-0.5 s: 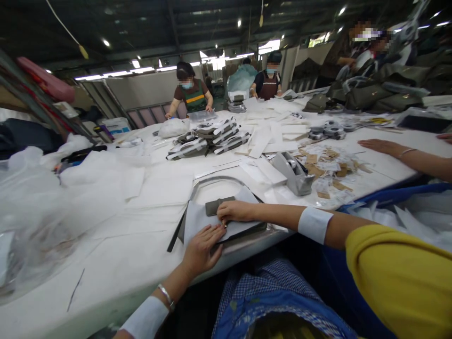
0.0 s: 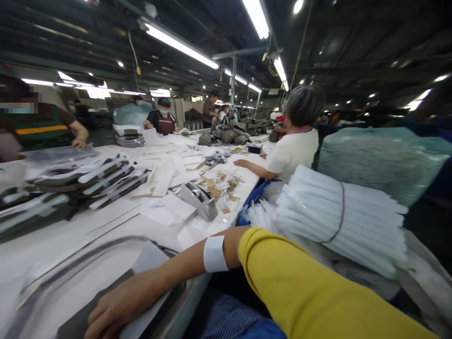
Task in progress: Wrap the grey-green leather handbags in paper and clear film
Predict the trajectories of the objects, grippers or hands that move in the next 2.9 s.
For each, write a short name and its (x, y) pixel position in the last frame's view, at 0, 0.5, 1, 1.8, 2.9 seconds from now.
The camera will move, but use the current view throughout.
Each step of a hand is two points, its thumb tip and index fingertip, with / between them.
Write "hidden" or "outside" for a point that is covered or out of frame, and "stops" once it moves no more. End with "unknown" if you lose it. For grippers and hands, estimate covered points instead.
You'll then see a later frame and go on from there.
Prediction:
white rectangular foam pad: hidden hidden (163, 216) outside outside
right hand: (107, 338)/outside (121, 277)/(122, 276) (169, 219)/(171, 212) outside outside

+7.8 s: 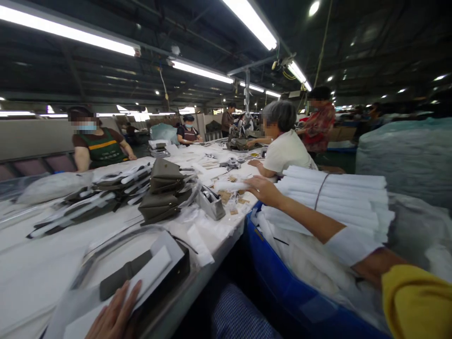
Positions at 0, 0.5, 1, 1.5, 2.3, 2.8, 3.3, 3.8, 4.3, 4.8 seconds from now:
white rectangular foam pad: (127, 292) (135, 288) (132, 282) (125, 285) (131, 282) (124, 290) stops
white foam roll: (237, 186) outside (167, 278) (150, 288) hidden hidden hidden hidden hidden (179, 264)
left hand: (130, 311)/(141, 283) (122, 316)/(142, 278) (130, 310)/(141, 275) (131, 321)/(139, 278) (134, 317)/(140, 274) (130, 311)/(143, 279) (130, 314)/(144, 281) (149, 297)/(157, 268) (146, 300)/(155, 271) (141, 305)/(150, 276)
right hand: (248, 186)/(243, 181) outside (147, 310)/(135, 311) (182, 271)/(166, 275) (175, 274)/(165, 275) (192, 263)/(184, 260) (175, 273)/(160, 264) (172, 273)/(153, 273) (191, 271)/(190, 259) (175, 275)/(173, 263)

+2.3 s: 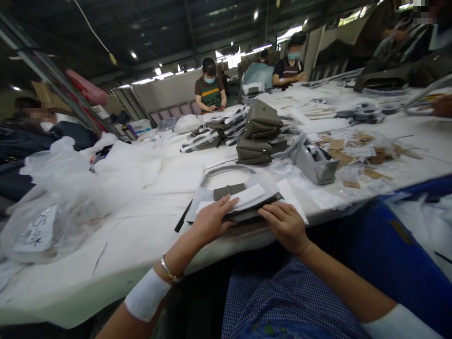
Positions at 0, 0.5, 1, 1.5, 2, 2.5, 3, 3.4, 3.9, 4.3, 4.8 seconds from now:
grey-green handbag with paper cover: (232, 200) (229, 201) (229, 201) (229, 201) (229, 201) (231, 202) (228, 198) (220, 192) (218, 193) (220, 194) (217, 191)
white rectangular foam pad: (233, 201) (229, 203) (229, 203) (229, 203) (229, 203) (229, 204) (218, 201) (209, 198) (206, 200) (209, 199) (204, 196)
white foam roll: hidden hidden hidden hidden hidden (270, 208) (251, 193) (242, 185) stops
clear film strip: hidden hidden hidden hidden hidden hidden (287, 187) (290, 193) (271, 205) (260, 208) (254, 209)
left hand: (231, 223)/(237, 198) (229, 218)/(239, 203) (229, 220)/(239, 204) (241, 217)/(249, 201) (239, 217)/(248, 202) (236, 219)/(245, 204) (232, 211)/(230, 193) (226, 205)/(218, 187) stops
right hand: (266, 213)/(256, 210) (282, 213)/(275, 207) (267, 213)/(258, 199) (261, 211)/(247, 203) (282, 219)/(280, 209) (271, 216)/(267, 204) (277, 205)/(269, 196) (286, 196)/(285, 193) (277, 205)/(273, 207) (256, 203)/(252, 191) (258, 202)/(251, 196)

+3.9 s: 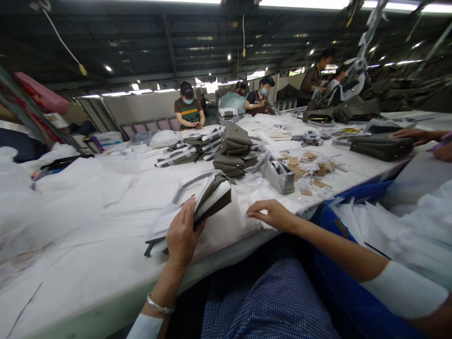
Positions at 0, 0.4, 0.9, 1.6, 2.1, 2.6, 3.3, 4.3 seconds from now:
grey-green handbag with paper cover: (194, 206) (196, 207) (193, 205) (198, 209) (200, 215) stops
white rectangular foam pad: (181, 213) (184, 212) (179, 211) (193, 209) (197, 217) stops
white foam roll: (215, 196) (217, 199) (215, 197) (223, 208) hidden hidden hidden hidden
clear film strip: (244, 215) (235, 220) (230, 220) (223, 237) (225, 252) (221, 215) (219, 189) (214, 197)
left hand: (202, 217)/(193, 199) (203, 218)/(195, 200) (202, 218)/(192, 199) (208, 222)/(209, 204) (209, 232)/(216, 217) (212, 237)/(220, 223) (218, 241)/(224, 226) (211, 232)/(219, 218)
right hand: (249, 214)/(247, 216) (232, 215)/(228, 203) (233, 213)/(227, 209) (227, 246)/(217, 226) (238, 232)/(224, 219) (233, 230)/(221, 223) (215, 201)/(219, 195) (222, 198)/(218, 198)

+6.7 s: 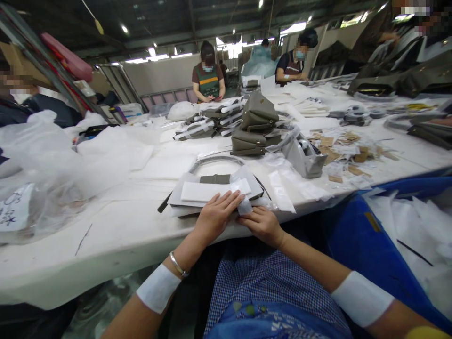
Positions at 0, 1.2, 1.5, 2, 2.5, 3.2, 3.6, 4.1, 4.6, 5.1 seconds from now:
clear film strip: (243, 199) (241, 195) (242, 219) (244, 228) (245, 236) (240, 197) (240, 197) (242, 192) stops
piece of clear tape: hidden hidden hidden hidden hidden hidden hidden hidden (305, 147) (326, 158)
right hand: (244, 220)/(236, 220) (249, 213)/(240, 212) (258, 229)/(243, 225) (249, 227)/(237, 226) (252, 236)/(238, 235) (239, 187)/(235, 191) (233, 186)/(238, 185) (287, 150)/(285, 148) (303, 141)/(304, 146) (333, 148)/(329, 155)

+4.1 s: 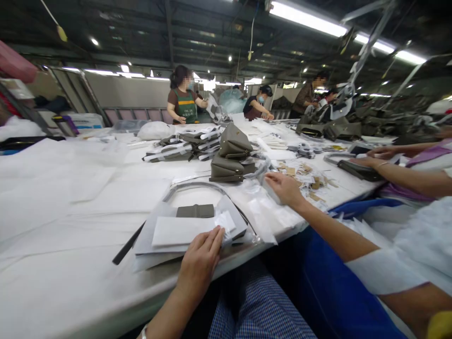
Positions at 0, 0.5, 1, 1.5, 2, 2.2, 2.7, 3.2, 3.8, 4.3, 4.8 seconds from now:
piece of clear tape: hidden (277, 177) (296, 189) (297, 201) (266, 222) (231, 225) (220, 226) (220, 226) (218, 221) hidden hidden
right hand: (265, 181)/(262, 178) (275, 171)/(276, 176) (299, 181)/(298, 186) (295, 197)/(295, 199) (268, 226)/(268, 223) (234, 232)/(240, 225) (225, 230)/(224, 226) (223, 226)/(223, 222) (219, 224)/(219, 210) (214, 208)/(210, 202) (214, 212)/(208, 206)

